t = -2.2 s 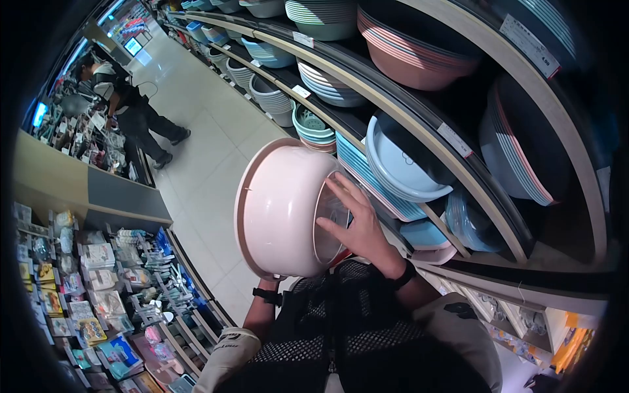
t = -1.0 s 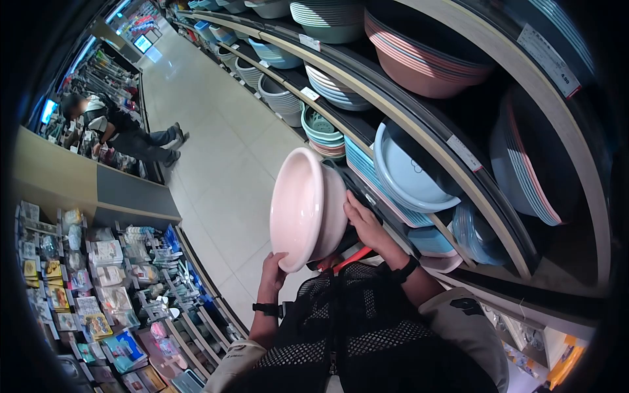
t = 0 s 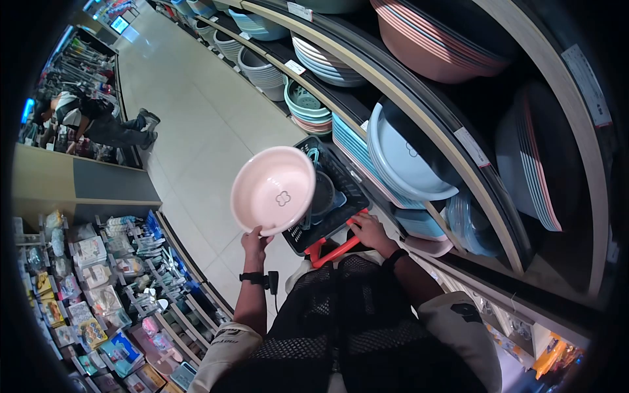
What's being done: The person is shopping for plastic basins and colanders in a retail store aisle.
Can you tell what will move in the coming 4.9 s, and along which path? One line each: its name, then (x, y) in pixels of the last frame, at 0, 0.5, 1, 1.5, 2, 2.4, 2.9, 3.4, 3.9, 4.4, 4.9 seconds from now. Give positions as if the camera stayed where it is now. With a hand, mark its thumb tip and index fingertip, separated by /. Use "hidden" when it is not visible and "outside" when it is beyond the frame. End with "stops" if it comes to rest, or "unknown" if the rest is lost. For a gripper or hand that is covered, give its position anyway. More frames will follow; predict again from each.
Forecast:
pink plastic basin: (274, 191) (309, 191) stops
light blue basin with flower print: (411, 152) (411, 152) (411, 152) (411, 152) (410, 153) (412, 153) (413, 154) (416, 154) (412, 156) (394, 166) (374, 172)
left hand: (259, 224)/(258, 227) (294, 217)/(293, 217) (299, 216)/(297, 217) (302, 221)/(304, 223) (293, 226)/(296, 225) (309, 229)/(311, 226) (362, 202)/(362, 185) (388, 198)/(381, 177) (388, 197)/(385, 177) (302, 159)/(330, 152) (294, 182)/(308, 165)
right hand: (350, 225)/(354, 218) (354, 225)/(353, 218) (355, 226)/(353, 219) (354, 223)/(355, 216) (431, 193)/(416, 202) (437, 193)/(425, 202) (443, 188)/(433, 194) (448, 186)/(439, 187) (450, 201)/(437, 196) (434, 229)/(422, 224) (404, 249)/(394, 240)

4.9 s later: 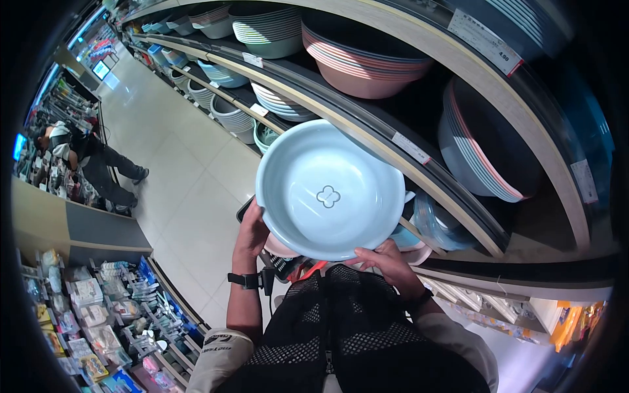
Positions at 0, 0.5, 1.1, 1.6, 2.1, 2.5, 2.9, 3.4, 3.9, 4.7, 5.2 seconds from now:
light blue basin with flower print: (329, 191) (298, 199) (271, 227) (269, 223) (271, 220) (271, 219) (274, 215) (273, 213) (267, 220) (261, 223) (262, 224)
left hand: (255, 204)/(268, 191) (239, 225)/(238, 201) (217, 259)/(215, 232) (207, 252)/(218, 242) (214, 250)/(220, 242) (223, 250)/(212, 239) (280, 275)/(269, 247) (276, 273)/(280, 261) (256, 253)/(255, 252) (214, 256)/(223, 245) (215, 258)/(224, 248)
right hand: (359, 249)/(350, 243) (343, 254)/(328, 256) (327, 224)/(324, 218) (321, 218)/(318, 211) (322, 219)/(319, 211) (322, 220)/(319, 212) (322, 220)/(320, 211) (317, 214)/(318, 209) (307, 224)/(308, 209) (314, 208)/(311, 199) (316, 210)/(312, 199)

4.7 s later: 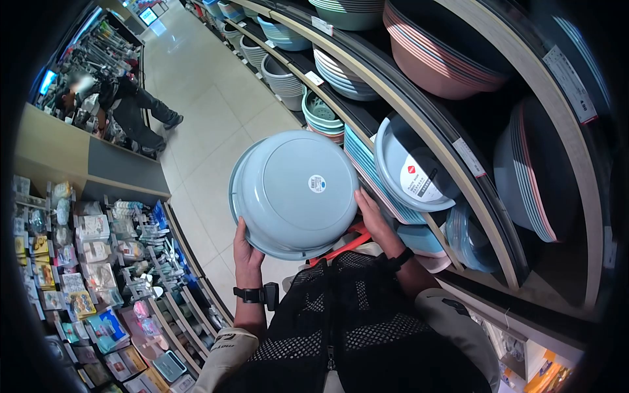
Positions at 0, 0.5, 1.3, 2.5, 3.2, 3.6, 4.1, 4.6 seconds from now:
light blue basin with flower print: (296, 194) (296, 196) (297, 197) (300, 210) (294, 200) (293, 203) (294, 210) (289, 208)
left hand: (240, 218)/(252, 208) (241, 220)/(252, 211) (242, 223)/(257, 214) (255, 231)/(266, 223) (243, 221)/(261, 212) (234, 221)/(258, 211) (231, 218)/(251, 205) (216, 220)/(233, 206)
right hand: (357, 192)/(354, 181) (360, 194)/(356, 181) (360, 200)/(364, 183) (350, 223)/(345, 202) (350, 235)/(343, 209) (349, 249)/(340, 232) (345, 226)/(334, 215) (346, 225)/(338, 206)

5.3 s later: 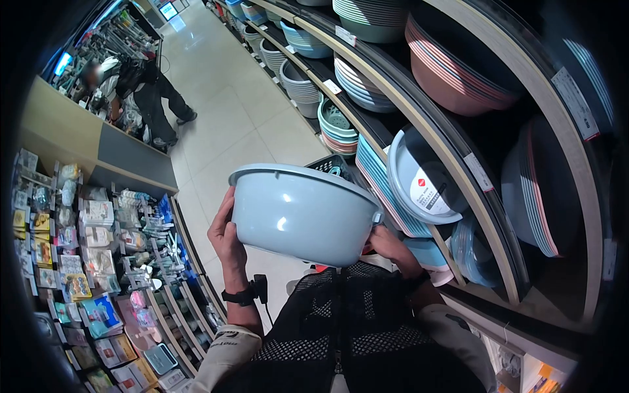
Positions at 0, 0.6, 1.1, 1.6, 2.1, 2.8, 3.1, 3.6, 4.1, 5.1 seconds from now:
light blue basin with flower print: (305, 212) (304, 220) (294, 204) (303, 176) (319, 210) (326, 205) stops
left hand: (232, 221)/(234, 195) (239, 231)/(244, 222) (231, 217)/(237, 210) (262, 209)/(267, 206) (295, 228)/(292, 226) (306, 218)/(303, 215) (307, 220)/(302, 218) (304, 238)/(308, 237) (303, 247)/(306, 245) (380, 223)/(380, 214)
right hand: (363, 233)/(361, 231) (378, 207)/(379, 186) (361, 200)/(352, 191) (344, 187)/(350, 168) (370, 225)/(368, 221) (382, 268)/(382, 263) (389, 258)/(389, 253) (434, 213)/(421, 223) (433, 209)/(423, 218) (453, 205)/(442, 202)

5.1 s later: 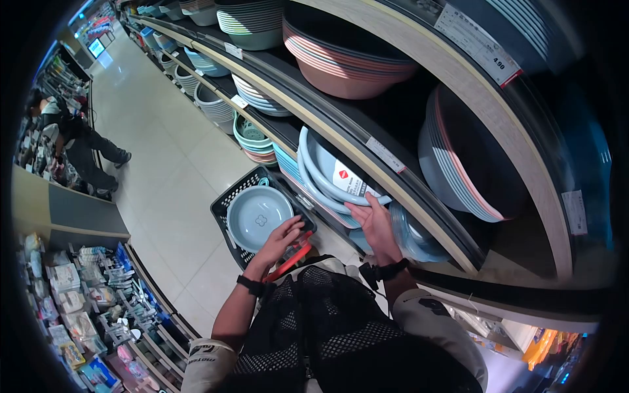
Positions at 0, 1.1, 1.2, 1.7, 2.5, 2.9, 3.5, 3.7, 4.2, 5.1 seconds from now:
light blue basin with large white label: (342, 171) (264, 209) (257, 212) (248, 217) (244, 213) (245, 210) (246, 213) (247, 212) (247, 232) (255, 232)
left hand: (298, 230)/(298, 219) (212, 234)/(219, 228) (192, 237)/(207, 227) (177, 270)/(195, 250) (195, 277)/(205, 257) (191, 273)/(201, 254) (181, 263)/(193, 247) (194, 262)/(198, 248) (211, 291)/(157, 229) (186, 251)/(176, 237)
right hand: (369, 194)/(358, 193) (322, 243)/(317, 244) (318, 242)/(312, 242) (316, 238)/(310, 236) (311, 230)/(313, 213) (311, 224)/(311, 204) (313, 222)/(310, 205) (315, 222)/(312, 204) (320, 221)/(313, 205) (322, 208)/(323, 172)

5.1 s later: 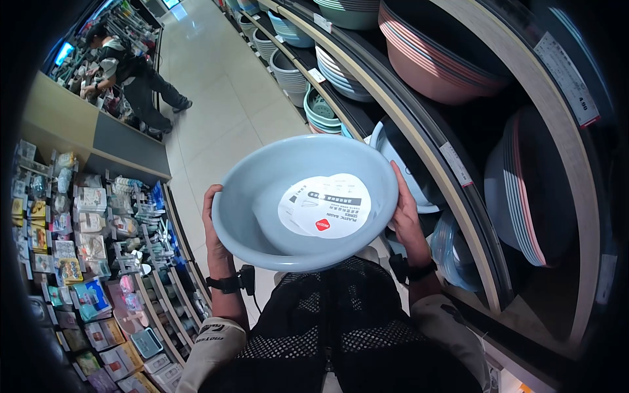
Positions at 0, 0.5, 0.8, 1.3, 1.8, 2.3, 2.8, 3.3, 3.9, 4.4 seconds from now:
light blue basin with large white label: (305, 204) (296, 222) (284, 226) (302, 237) (315, 196) (285, 185) (278, 184) (278, 191) (285, 163) (270, 153)
left hand: (229, 203)/(223, 187) (230, 204)/(250, 186) (231, 205)/(258, 188) (244, 197)/(271, 186) (237, 207)/(259, 201) (228, 223)/(233, 202) (230, 217)/(229, 202) (230, 221)/(232, 211) (279, 234)/(274, 200) (264, 214)/(265, 208)
right hand: (383, 199)/(392, 163) (386, 192)/(379, 150) (382, 192)/(367, 152) (375, 223)/(373, 199) (336, 248)/(339, 236) (349, 202)/(354, 181) (337, 203)/(340, 192) (335, 204)/(333, 192) (332, 191)/(333, 179) (347, 164)/(339, 157)

